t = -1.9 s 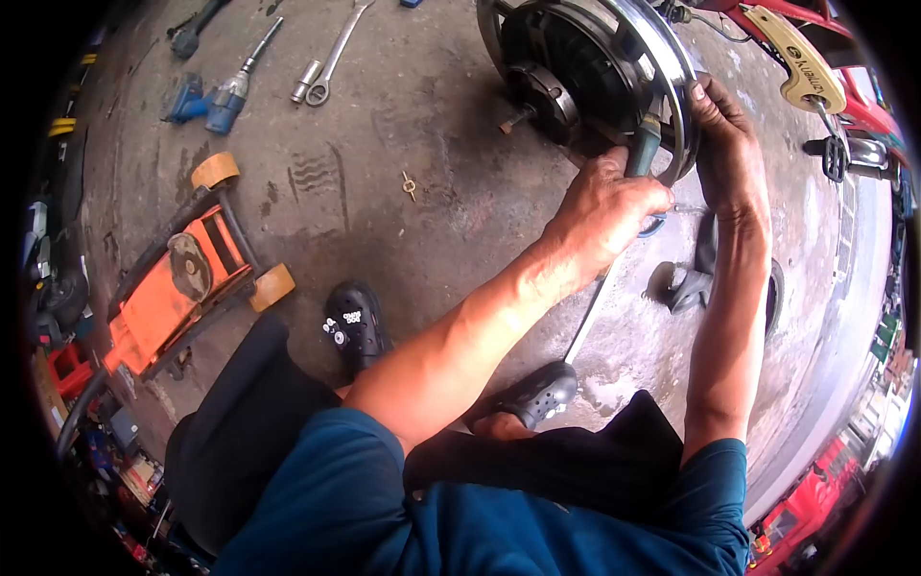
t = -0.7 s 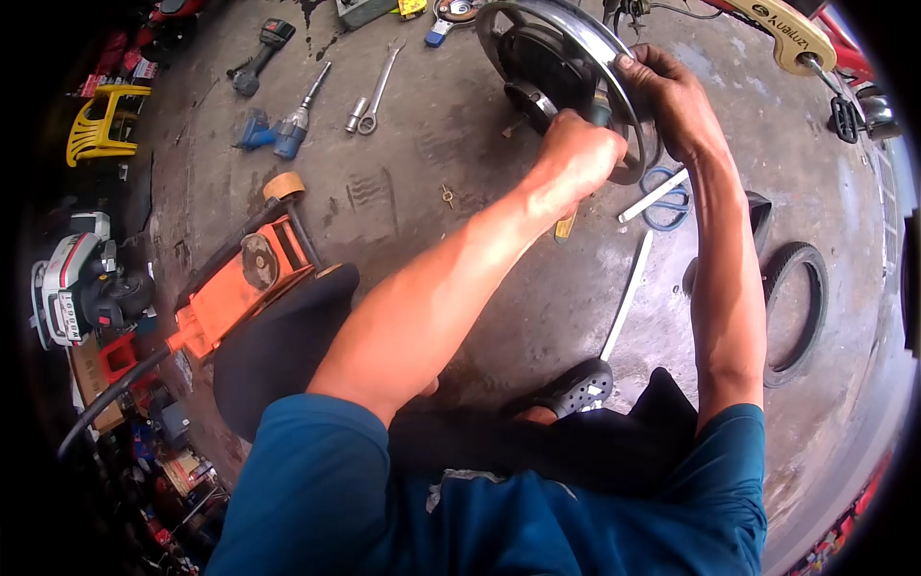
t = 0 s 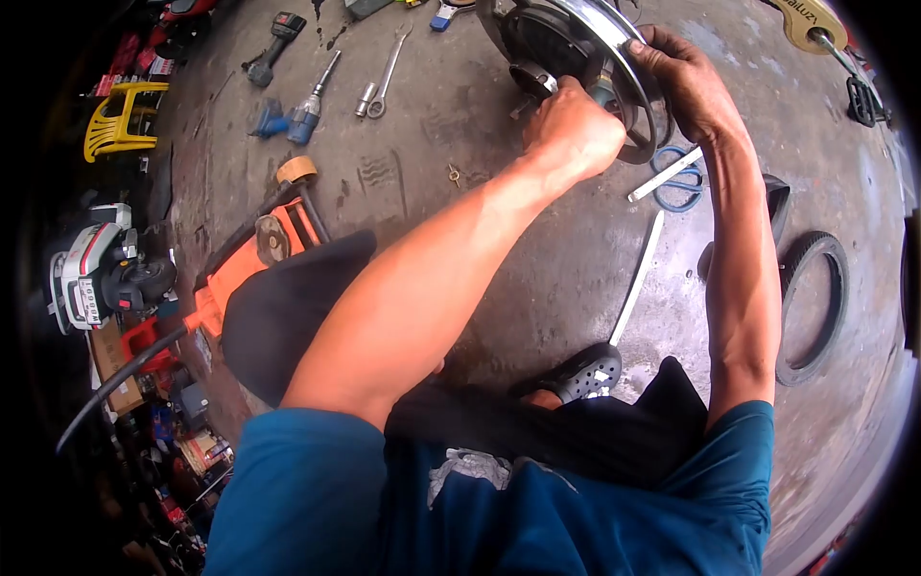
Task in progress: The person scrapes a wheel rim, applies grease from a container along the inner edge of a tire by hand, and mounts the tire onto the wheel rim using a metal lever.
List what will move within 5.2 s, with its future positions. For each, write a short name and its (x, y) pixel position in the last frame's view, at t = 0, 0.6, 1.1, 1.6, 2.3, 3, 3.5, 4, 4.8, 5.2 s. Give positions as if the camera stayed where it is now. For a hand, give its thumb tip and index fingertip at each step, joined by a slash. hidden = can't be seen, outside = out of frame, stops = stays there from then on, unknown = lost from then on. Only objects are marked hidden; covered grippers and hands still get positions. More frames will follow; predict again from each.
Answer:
green and yellow handled pliers: (603, 98) (580, 77) (573, 81) (575, 72) (560, 59) (552, 62) (482, 122) (424, 126) (390, 153) (390, 153)
left hand: (604, 119)/(571, 96) (578, 108)/(555, 91) (583, 119)/(572, 114) (594, 113)/(582, 113) (542, 85)/(525, 78) (551, 97)/(554, 94) (442, 137)/(445, 124) (417, 124)/(404, 92) (538, 9)/outside (542, 10)/outside
right hand: (631, 42)/(620, 44) (635, 44)/(625, 45) (613, 38)/(600, 52) (613, 35)/(600, 53) (600, 29)/(592, 50) (607, 19)/(592, 19) (592, 17)/(588, 27) (575, 53)/(627, 5) (697, 203)/(729, 168) (733, 266)/(763, 265)

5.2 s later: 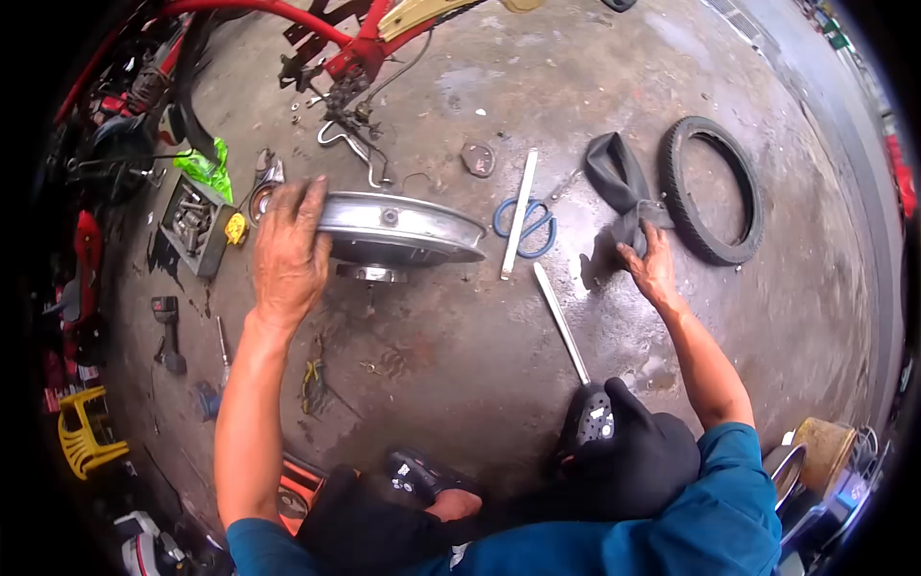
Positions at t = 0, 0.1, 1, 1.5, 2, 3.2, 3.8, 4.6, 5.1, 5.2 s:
silver wheel rim with black hub motor: (381, 233) (389, 232) (406, 223) (402, 225) (404, 215) (404, 215) (404, 215) hidden hidden hidden
left hand: (310, 234)/(323, 176) (318, 232)/(322, 173) outside/(264, 574) outside unknown
right hand: (620, 248)/(643, 218) (585, 244)/(608, 202) (374, 209)/(356, 141) (347, 232)/(347, 144) (651, 270)/(585, 198) outside outside unknown

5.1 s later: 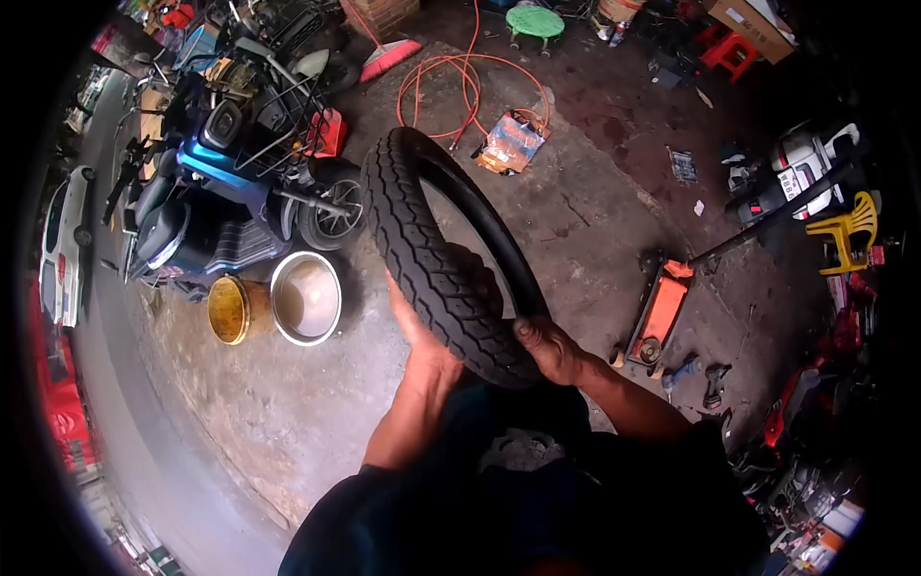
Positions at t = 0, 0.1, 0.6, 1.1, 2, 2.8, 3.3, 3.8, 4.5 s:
black rubber tire: (455, 256) (471, 249) (612, 208) (636, 160) (721, 109) (679, 26) outside outside outside
left hand: (383, 255)/(453, 270) (412, 245)/(470, 275) (662, 184)/(625, 182) (655, 138)/(629, 127) (729, 87)/(717, 70) outside outside outside outside
right hand: (519, 318)/(497, 347) (530, 327)/(495, 357) (643, 253)/(608, 267) (637, 163)/(605, 178) (695, 93)/(682, 92) (730, 71)/(718, 72) (705, 4)/(702, 15) (732, 61)/(735, 64) outside

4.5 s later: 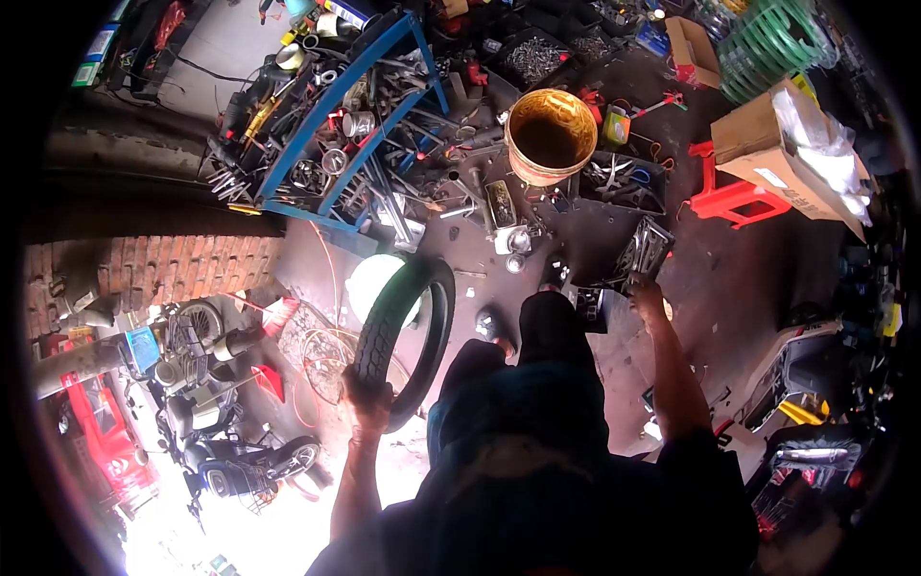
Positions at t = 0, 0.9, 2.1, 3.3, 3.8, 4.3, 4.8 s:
black rubber tire: (404, 343) (446, 334) (472, 542) (426, 547) (437, 514) stops
grease bucket with red label: (550, 137) (550, 136) (391, 320) (365, 475) (359, 455) stops
left hand: (381, 385)/(359, 367) (445, 369)/(412, 372) (482, 553)/(483, 563) (432, 552)/(441, 559) (447, 527)/(453, 529) stops
right hand: (630, 287)/(626, 272) (597, 125)/(577, 136) (300, 315)/(354, 285) (330, 479)/(344, 469) (364, 471)/(363, 469) (368, 463)/(370, 462) (369, 443)/(368, 441)

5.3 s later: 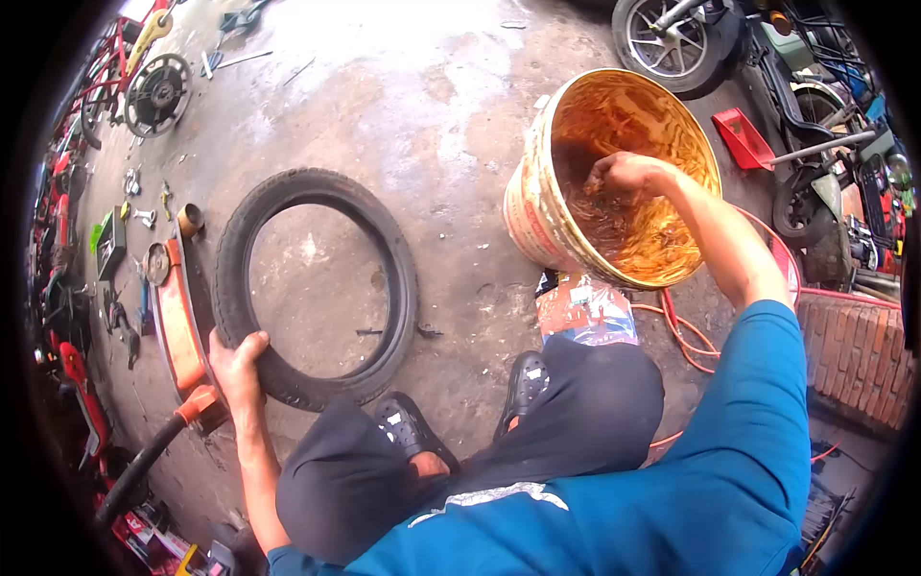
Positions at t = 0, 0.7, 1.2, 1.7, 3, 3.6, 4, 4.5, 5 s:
black rubber tire: (315, 289) (311, 313) (304, 322) (298, 325) (306, 325) (307, 326) (307, 327) (305, 320) (306, 316)
left hand: (259, 334)/(242, 316) (241, 347)/(242, 341) (239, 354)/(252, 343) (238, 356)/(251, 343) (248, 347)/(252, 339) stops
right hand: (614, 191)/(601, 188) (308, 253)/(292, 240) (262, 307)/(251, 296) (263, 315)/(250, 293) (418, 285)/(398, 262) (413, 392)/(398, 365) (419, 323)/(416, 294) (399, 260)/(386, 237) (439, 321)/(415, 305)

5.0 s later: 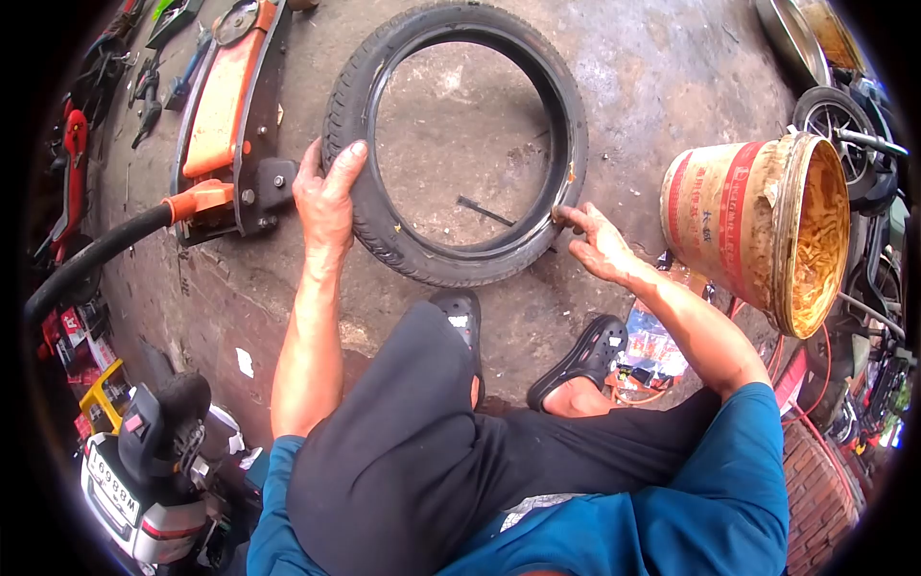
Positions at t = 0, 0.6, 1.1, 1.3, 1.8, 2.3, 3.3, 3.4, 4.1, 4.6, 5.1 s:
black rubber tire: (455, 144) (457, 144) (461, 136) (458, 134) (465, 131) (466, 130) (466, 123) (463, 124) (458, 123) (456, 131) (455, 133)
left hand: (356, 145)/(338, 133) (356, 146)/(347, 133) (357, 145)/(345, 132) (354, 145)/(342, 132) (356, 144)/(346, 135) (352, 142)/(346, 136) (361, 134)/(344, 122) (352, 129)/(336, 124) (353, 121)/(348, 115) (351, 117)/(344, 116) (362, 118)/(343, 112)
right hand: (577, 241)/(558, 208) (582, 238)/(568, 203) (575, 132)/(569, 95) (577, 160)/(582, 127) (507, 75)/(550, 65) (531, 109)/(575, 100) (423, 139)/(399, 83) (425, 188)/(390, 152) (410, 156)/(391, 88) (573, 178)/(571, 134) (598, 230)/(568, 186)

